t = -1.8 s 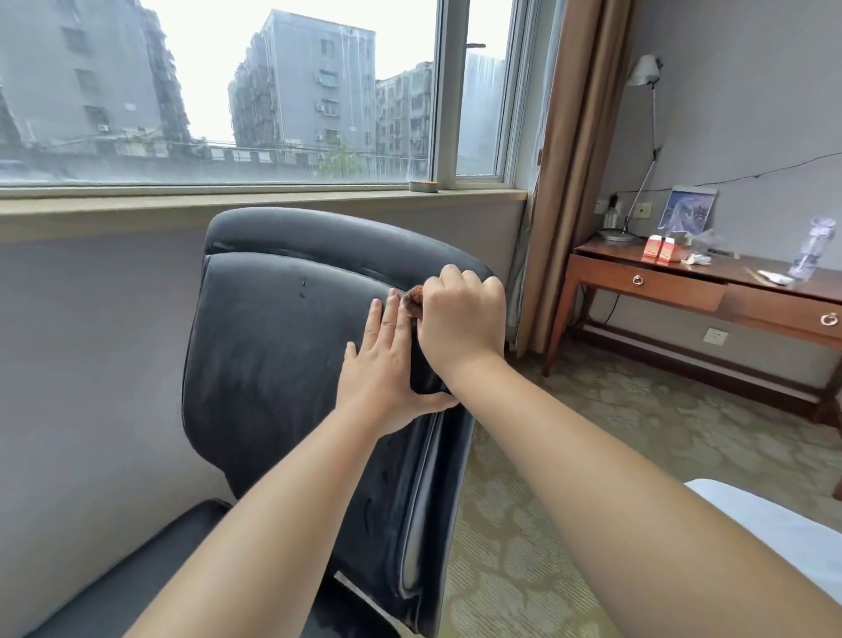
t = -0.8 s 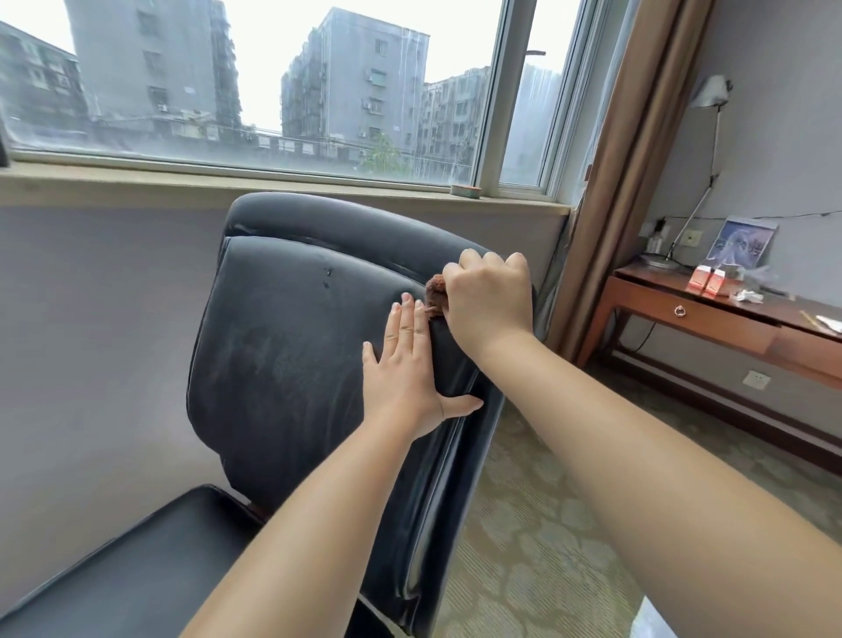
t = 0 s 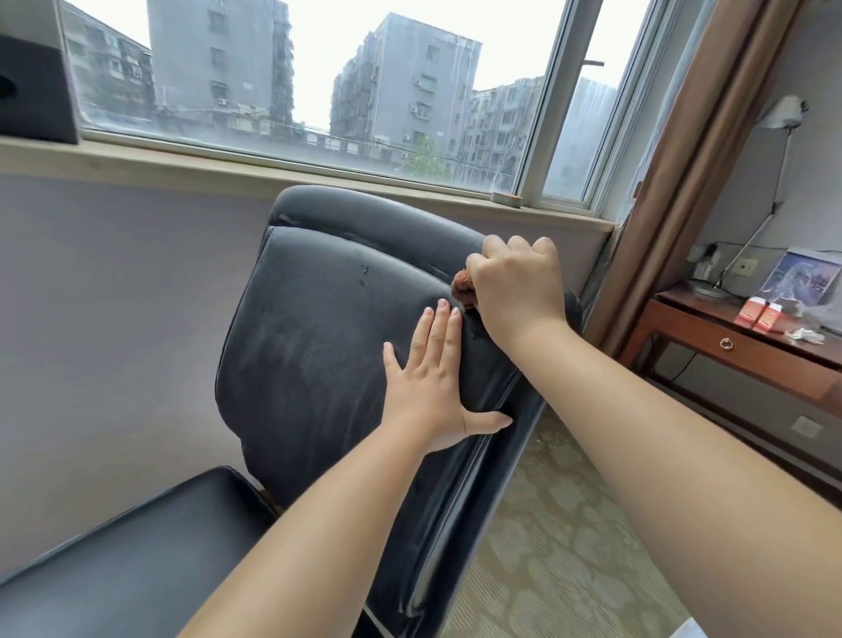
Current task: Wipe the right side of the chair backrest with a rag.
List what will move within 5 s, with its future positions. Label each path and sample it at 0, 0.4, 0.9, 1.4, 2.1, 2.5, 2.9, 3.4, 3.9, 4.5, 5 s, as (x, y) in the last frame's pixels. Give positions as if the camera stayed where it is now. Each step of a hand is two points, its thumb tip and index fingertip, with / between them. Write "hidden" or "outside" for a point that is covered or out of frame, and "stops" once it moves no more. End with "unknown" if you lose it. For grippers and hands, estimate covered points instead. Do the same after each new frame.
brown rag: (463, 287) (488, 309) (446, 281) (475, 302) (430, 268) (447, 278) (459, 284) (417, 259) (455, 283) (481, 302) (438, 270)
black leather swivel chair: (335, 414) (341, 417) (332, 410) (337, 416) (321, 409) (325, 410) (316, 406) (310, 396) (314, 407) (310, 403) (301, 402)
left hand: (508, 411)/(451, 303) (516, 426)/(457, 310) (509, 410)/(450, 301) (517, 427)/(461, 311) (473, 370)/(451, 304) (468, 373)/(452, 310) (462, 382)/(451, 314) (453, 384)/(444, 314) (467, 408)/(464, 332) (460, 407)/(453, 329) (442, 391)/(410, 306)
right hand: (496, 306)/(491, 303) (527, 321)/(516, 323) (475, 312)/(468, 306) (504, 273)/(495, 274) (459, 245)/(450, 245) (466, 268)/(466, 266) (480, 272)/(480, 276) (447, 239)/(437, 240) (485, 261)/(477, 262) (517, 325)/(510, 320) (470, 265)/(462, 268)

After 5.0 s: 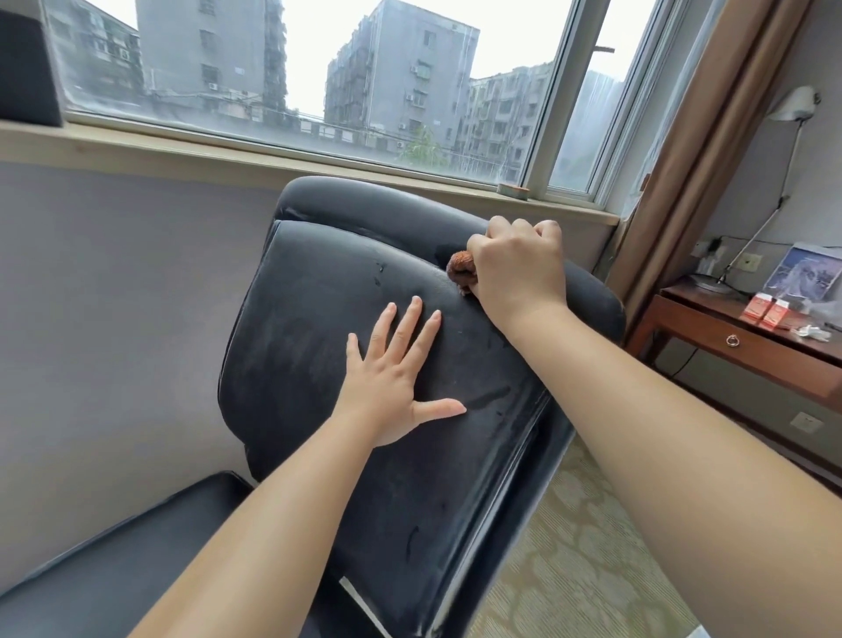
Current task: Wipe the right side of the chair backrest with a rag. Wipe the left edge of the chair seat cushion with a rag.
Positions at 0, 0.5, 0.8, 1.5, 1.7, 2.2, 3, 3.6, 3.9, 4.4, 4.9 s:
brown rag: (462, 270) (406, 245) (418, 253) (525, 327) (542, 343) (553, 394) (415, 585) outside outside outside outside
black leather swivel chair: (309, 408) (364, 452) (372, 463) (387, 486) (408, 494) (404, 520) (334, 576) (334, 576) (334, 576) (302, 592) (281, 581)
left hand: (469, 404)/(433, 309) (435, 379)/(410, 283) (442, 390)/(405, 277) (461, 409)/(473, 309) (479, 425)/(498, 320) (485, 480)/(520, 359) (330, 602)/(376, 481) outside/(170, 579) outside outside outside
right hand: (497, 265)/(488, 268) (437, 242)/(430, 247) (448, 236)/(438, 237) (560, 313)/(552, 312) (568, 372)/(587, 371) (566, 425)/(609, 423) (437, 588)/(437, 550) outside/(259, 616) outside outside outside

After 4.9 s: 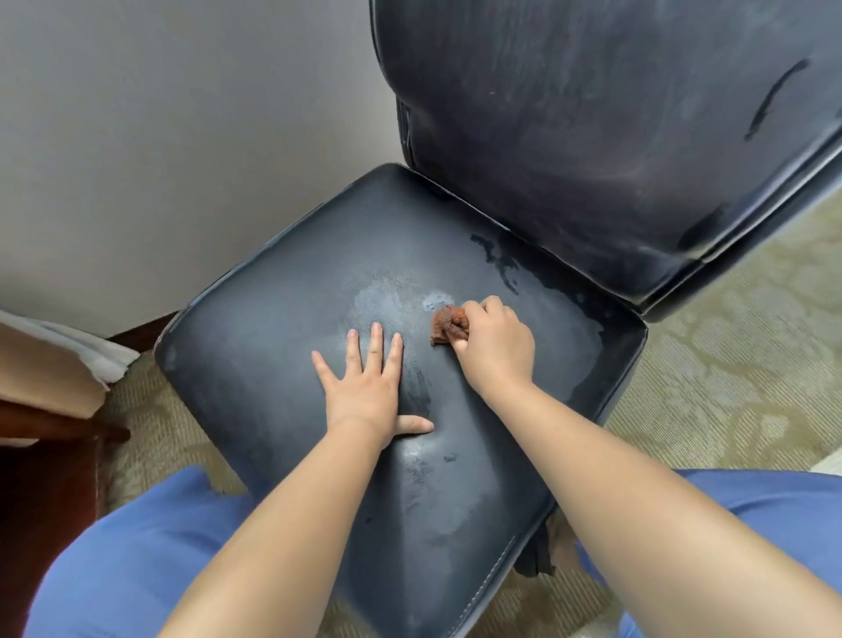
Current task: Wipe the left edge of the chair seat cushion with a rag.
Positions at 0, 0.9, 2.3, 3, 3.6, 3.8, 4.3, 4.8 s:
brown rag: (449, 325) (446, 361) (353, 478) (350, 535) (374, 552) (371, 564) (368, 566) (370, 592)
black leather swivel chair: (507, 243) (418, 244) (370, 289) (343, 304) (339, 307) (335, 305) (345, 305) (344, 298)
left hand: (437, 416)/(394, 326) (405, 450)/(370, 368) (212, 561)/(208, 493) (245, 611)/(249, 541) (318, 615)/(301, 556) (318, 615)/(304, 558) (316, 599)/(312, 561) (311, 585)/(338, 563)
right hand: (455, 331)/(466, 315) (457, 361)/(467, 350) (361, 483)/(362, 448) (356, 550)/(356, 502) (381, 567)/(384, 523) (381, 575)/(380, 531) (377, 575)/(377, 531) (389, 617)/(371, 571)

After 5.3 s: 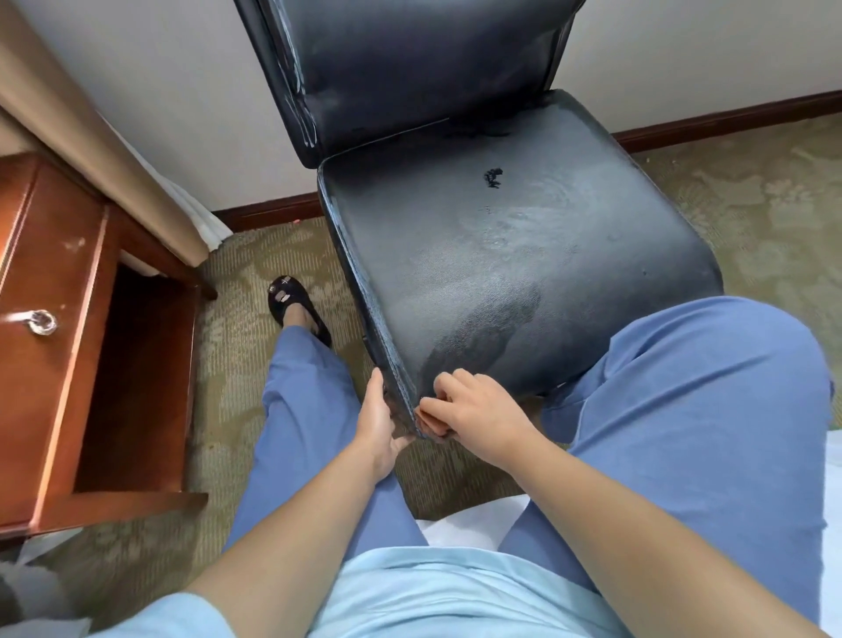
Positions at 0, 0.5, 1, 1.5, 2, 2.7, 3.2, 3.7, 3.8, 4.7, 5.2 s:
brown rag: (432, 422) (434, 446) (425, 447) (423, 381) (427, 428) (432, 419) (424, 397) (416, 366) (426, 376) (450, 384) (427, 357)
black leather swivel chair: (458, 155) (457, 156) (451, 155) (451, 157) (451, 157) (449, 159) (444, 158) (440, 158) (438, 158) (432, 163) (430, 162)
left hand: (380, 368)/(411, 373) (377, 368)/(405, 369) (382, 369)/(410, 376) (387, 368)/(409, 374) (394, 372)/(427, 382) (392, 371)/(417, 377) (392, 365)/(425, 372) (391, 360)/(419, 361) (390, 360)/(414, 366) (384, 337)/(404, 345) (389, 337)/(412, 349)
right hand: (454, 421)/(440, 413) (437, 426)/(436, 432) (427, 430)/(433, 437) (443, 384)/(432, 369) (435, 421)/(433, 423) (448, 425)/(429, 414) (438, 402)/(423, 387) (431, 385)/(425, 367) (441, 396)/(435, 375) (467, 421)/(464, 396) (443, 392)/(442, 368)

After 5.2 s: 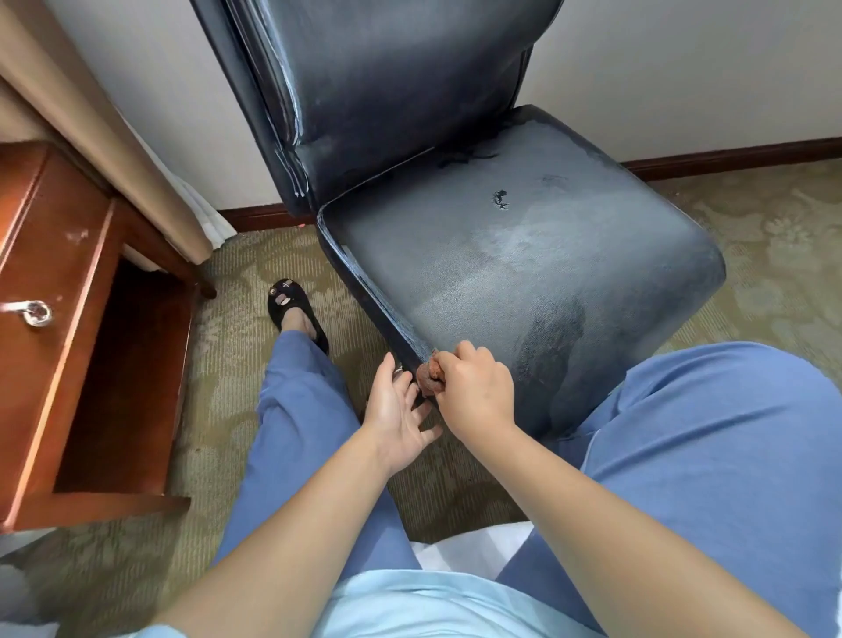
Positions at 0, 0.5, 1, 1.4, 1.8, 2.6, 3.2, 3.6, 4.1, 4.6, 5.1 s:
brown rag: (430, 376) (452, 384) (451, 382) (428, 358) (449, 375) (449, 374) (425, 353) (453, 366) (503, 375) (494, 368) (513, 372)
black leather swivel chair: (447, 182) (441, 181) (441, 183) (440, 181) (440, 181) (438, 183) (440, 182) (435, 188) (423, 199) (425, 208) (423, 209)
left hand: (395, 354)/(415, 366) (395, 353)/(414, 362) (394, 353)/(417, 359) (405, 362)/(421, 359) (414, 366)/(422, 359) (408, 364)/(426, 356) (401, 354)/(423, 361) (429, 363)/(463, 371) (475, 373)/(484, 385) (451, 383)/(453, 379) (463, 388)/(452, 369)
right hand: (445, 413)/(445, 388) (461, 388)/(460, 364) (459, 420)/(459, 387) (437, 355)/(436, 346) (455, 379)/(453, 351) (458, 409)/(457, 377) (439, 382)/(440, 359) (465, 391)/(460, 372) (517, 402)/(508, 370) (506, 374)/(499, 346) (525, 382)/(521, 352)

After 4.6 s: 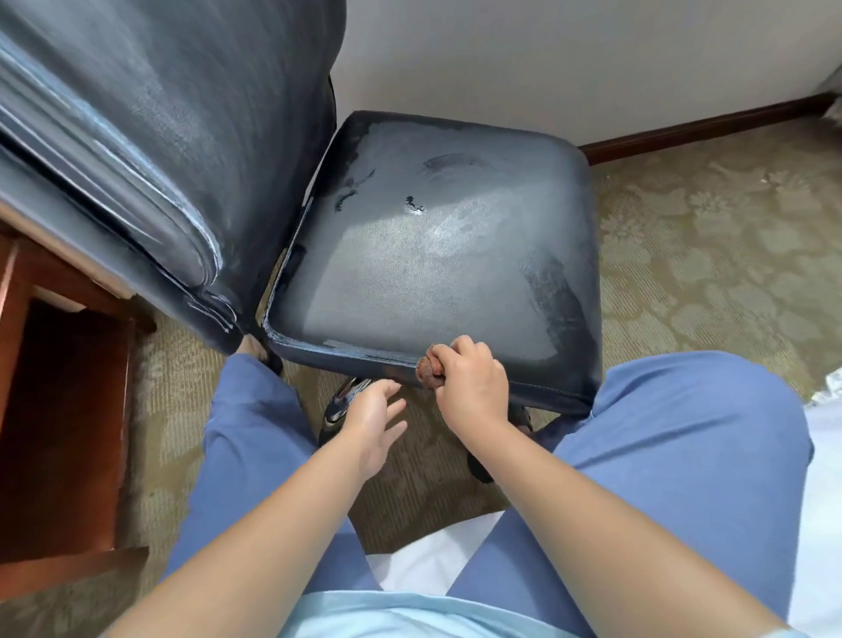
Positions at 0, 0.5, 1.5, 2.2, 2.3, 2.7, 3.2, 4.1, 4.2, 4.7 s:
brown rag: (430, 368) (449, 370) (460, 360) (461, 362) (449, 365) (445, 367) (442, 366) (410, 369) (432, 353) (426, 375)
black leather swivel chair: (339, 217) (337, 218) (338, 238) (332, 233) (331, 233) (332, 233) (332, 233) (325, 232) stops
left hand: (390, 389)/(395, 384) (400, 392)/(391, 374) (431, 403)/(423, 385) (406, 392)/(402, 379) (404, 393)/(403, 379) (397, 396)/(403, 383) (386, 399)/(388, 388) (375, 395)/(375, 386) stops
right hand: (442, 372)/(434, 345) (461, 378)/(456, 348) (459, 362)/(474, 341) (468, 366)/(471, 352) (454, 368)/(455, 357) (448, 373)/(451, 357) (450, 377)/(449, 351) (419, 387)/(416, 359) (438, 362)/(440, 338) (436, 390)/(432, 384)

